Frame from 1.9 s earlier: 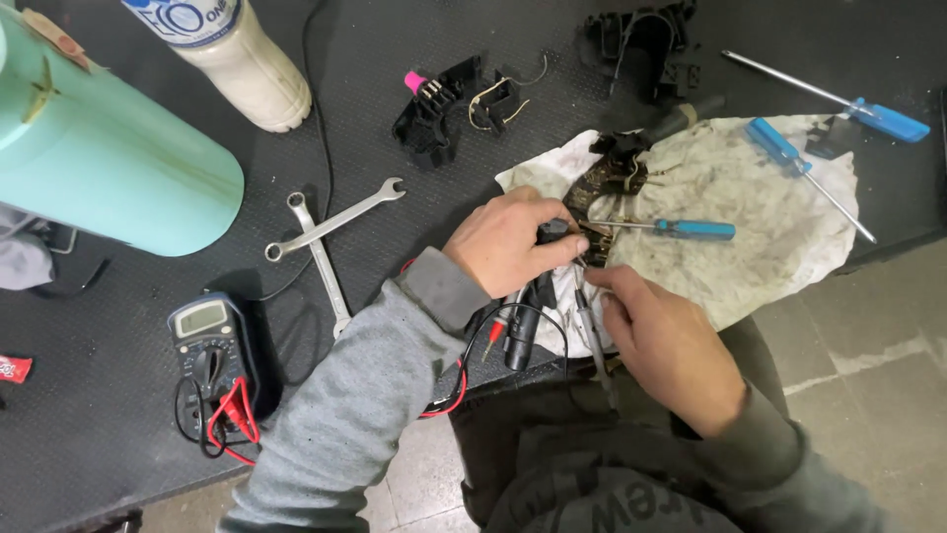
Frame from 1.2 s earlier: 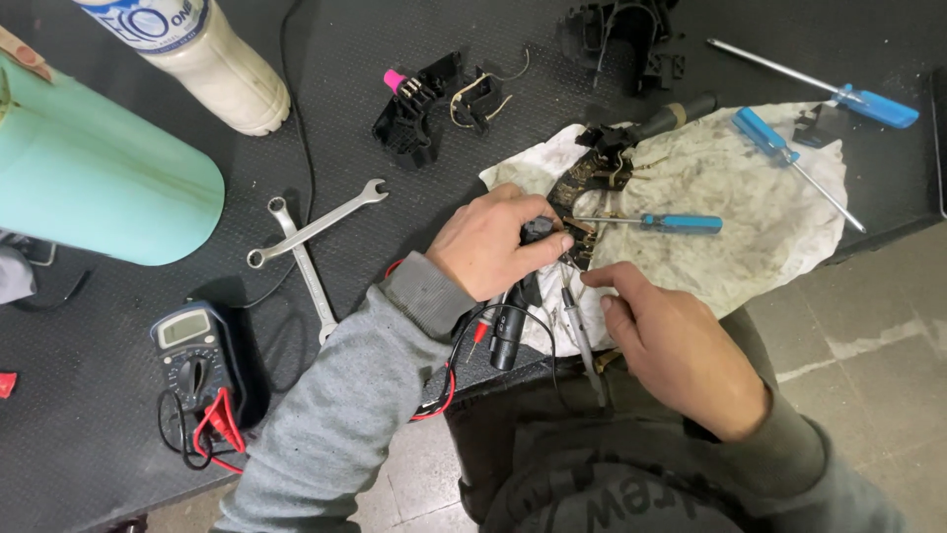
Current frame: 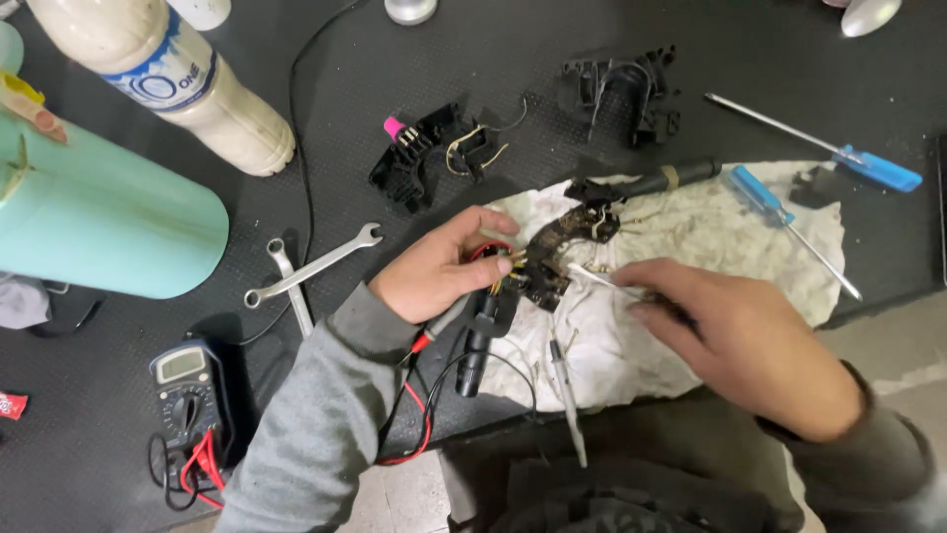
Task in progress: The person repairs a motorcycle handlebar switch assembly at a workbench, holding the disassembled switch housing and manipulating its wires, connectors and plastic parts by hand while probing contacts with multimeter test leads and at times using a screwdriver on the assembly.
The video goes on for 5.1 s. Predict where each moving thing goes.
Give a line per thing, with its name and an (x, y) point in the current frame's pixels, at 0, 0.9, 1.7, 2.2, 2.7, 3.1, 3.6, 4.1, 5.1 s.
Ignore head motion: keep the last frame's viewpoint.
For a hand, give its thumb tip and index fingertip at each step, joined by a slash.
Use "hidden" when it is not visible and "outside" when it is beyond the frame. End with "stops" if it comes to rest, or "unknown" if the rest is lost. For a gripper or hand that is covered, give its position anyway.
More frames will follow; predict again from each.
black switch stalk with yellow wires: (488, 318) (491, 298) (495, 296) (505, 305) (488, 306) (442, 261) (388, 224) (368, 236) (364, 241)
small blue flathead screwdriver: (629, 292) (580, 253) (578, 254) (579, 253) (598, 268) (678, 227) (614, 206) (560, 186) (698, 168)
red and grey multimeter probe: (442, 321) (451, 309) (481, 253) (481, 255) (455, 304) (423, 193) (383, 165) (375, 202) (396, 216)
curved switch contact board with black lever: (580, 222) (580, 222) (580, 222) (580, 222) (580, 222) (580, 222) (561, 215) (505, 168) (508, 214)
left hand: (505, 266)/(517, 233) (501, 266)/(513, 234) (505, 267)/(528, 233) (505, 271)/(513, 230) (486, 268)/(500, 213) (427, 225)/(425, 145) (306, 160)/(294, 86) (271, 159)/(280, 83) (282, 159)/(298, 91)
right hand: (633, 322)/(619, 280) (606, 293)/(563, 265) (603, 290)/(565, 271) (610, 298)/(561, 270) (640, 302)/(589, 263) (654, 255)/(651, 204) (598, 251)/(563, 161) (551, 214)/(545, 151) (578, 237)/(570, 176)

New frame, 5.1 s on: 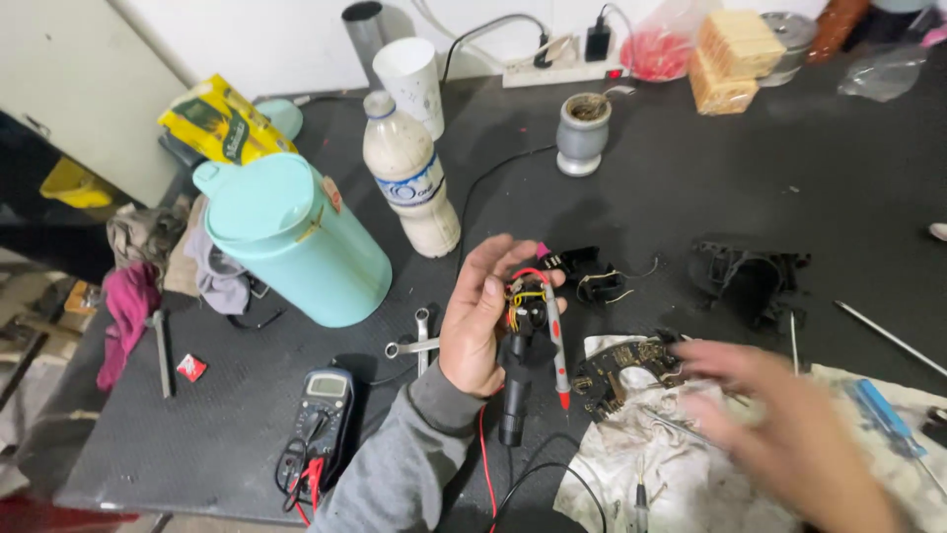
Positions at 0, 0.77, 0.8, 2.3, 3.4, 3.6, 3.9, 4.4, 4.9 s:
black switch stalk with yellow wires: (521, 352) (539, 331) (537, 338) (696, 305) (642, 355) stops
red and grey multimeter probe: (556, 343) (520, 392) (508, 381) hidden (490, 290) stops
left hand: (491, 281)/(511, 239) (539, 305)/(538, 257) (537, 302)/(543, 265) (503, 289)/(506, 241) (622, 363)/(613, 343) (618, 360)/(609, 340) (615, 359)/(606, 342) (614, 358)/(604, 342) (611, 361)/(596, 335)
right hand: (687, 406)/(690, 351) (573, 408)/(553, 365) (575, 406)/(558, 370) (708, 314)/(680, 275) (633, 388)/(627, 331) (633, 391)/(627, 333) (631, 389)/(624, 334) (634, 387)/(626, 337) (637, 386)/(629, 340)

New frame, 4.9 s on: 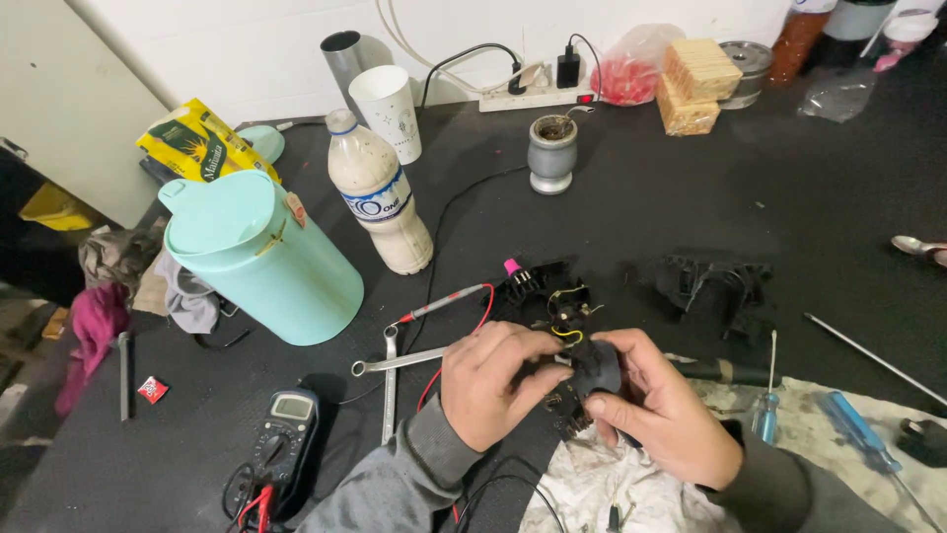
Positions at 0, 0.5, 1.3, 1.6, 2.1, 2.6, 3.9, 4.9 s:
black switch stalk with yellow wires: (596, 370) (596, 364) (592, 362) (589, 361) (586, 362) (636, 315) (641, 311) (601, 349)
left hand: (561, 370)/(544, 343) (570, 385)/(566, 308) (572, 380)/(560, 306) (568, 377)/(559, 312) (570, 380)/(553, 316) (525, 329)/(513, 269) (615, 455)/(624, 442) (564, 372)/(543, 344)
right hand: (594, 397)/(588, 351) (599, 393)/(592, 343) (597, 394)/(591, 345) (601, 399)/(588, 353) (595, 393)/(588, 347) (637, 354)/(633, 307) (640, 337)/(640, 294) (617, 366)/(597, 337)

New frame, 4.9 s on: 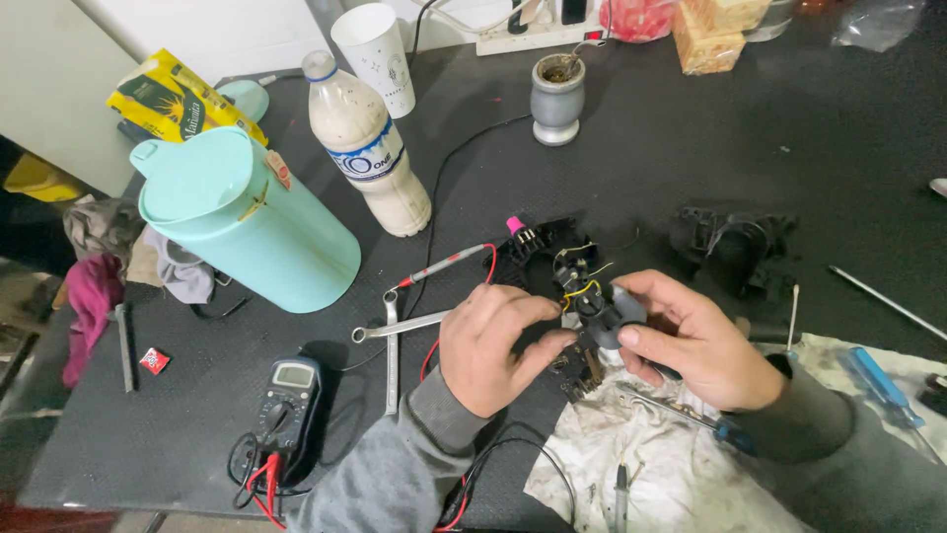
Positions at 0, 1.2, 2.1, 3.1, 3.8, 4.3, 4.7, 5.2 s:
black switch stalk with yellow wires: (611, 314) (676, 271) (673, 279) (661, 399) (641, 360) (649, 332) stops
left hand: (572, 340)/(549, 311) (533, 302)/(520, 291) (595, 415)/(549, 343) (578, 419)/(537, 341) (583, 435)/(579, 310) (601, 380)/(597, 310) (606, 381)/(597, 316) (602, 376)/(590, 324)
right hand: (627, 331)/(605, 300) (693, 289)/(668, 259) (685, 293)/(671, 256) (690, 418)/(637, 368) (682, 395)/(635, 334) (663, 371)/(652, 313) (665, 371)/(672, 332) (654, 369)/(668, 335)

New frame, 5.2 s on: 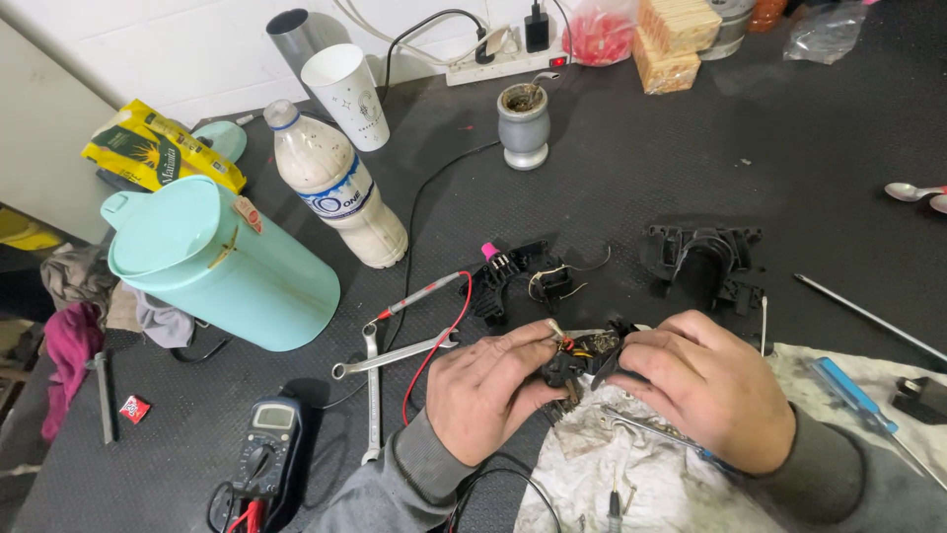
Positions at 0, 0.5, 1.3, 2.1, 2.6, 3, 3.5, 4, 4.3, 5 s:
black switch stalk with yellow wires: (604, 357) (603, 361) (607, 368) (589, 373) (594, 371) (599, 371) (589, 366) (588, 374) (588, 375) (593, 369)
left hand: (564, 397)/(546, 347) (546, 383)/(540, 354) (558, 395)/(558, 361) (559, 382)/(526, 354) (551, 388)/(548, 348) (558, 393)/(550, 349) (545, 380)/(550, 343) (535, 374)/(545, 356) (533, 368)/(541, 356) (549, 380)/(535, 359)
right hand: (615, 387)/(624, 353) (621, 386)/(627, 352) (644, 393)/(623, 365) (598, 412)/(610, 364) (605, 405)/(614, 356) (613, 407)/(615, 362) (607, 396)/(601, 365) (599, 407)/(598, 368) (601, 409)/(599, 369) (616, 376)/(591, 369)

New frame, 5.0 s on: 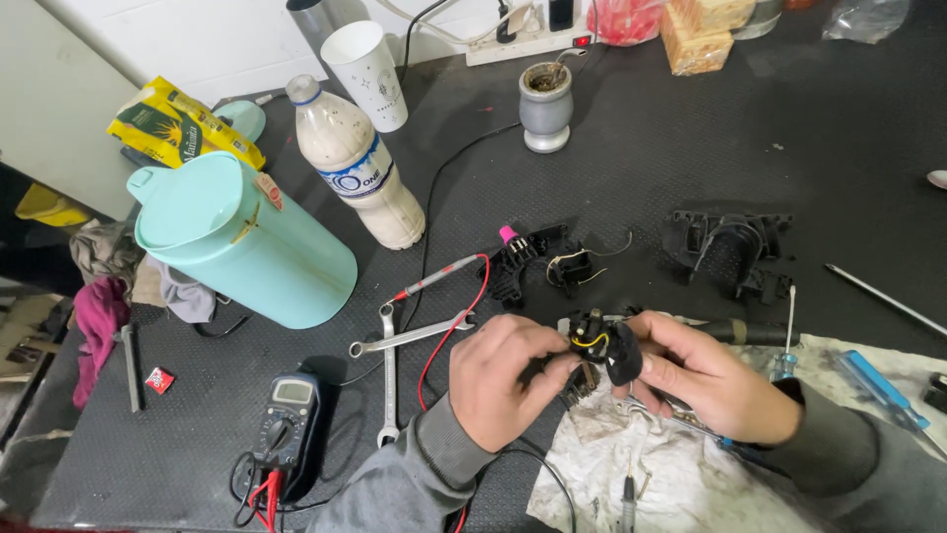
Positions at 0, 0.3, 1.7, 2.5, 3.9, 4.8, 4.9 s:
black switch stalk with yellow wires: (617, 351) (617, 355) (620, 376) (625, 379) (627, 358) (616, 354) (629, 340)
left hand: (572, 360)/(558, 339) (568, 361)/(562, 342) (564, 388)/(566, 376) (570, 412)/(567, 392) (566, 401)/(579, 384) (584, 381)/(564, 368) (567, 371)/(549, 365)
right hand: (640, 359)/(614, 351) (637, 359)/(612, 365) (635, 368)/(599, 370) (636, 371)/(608, 390) (643, 356)/(618, 360) (632, 374)/(616, 359) (647, 358)/(628, 345)

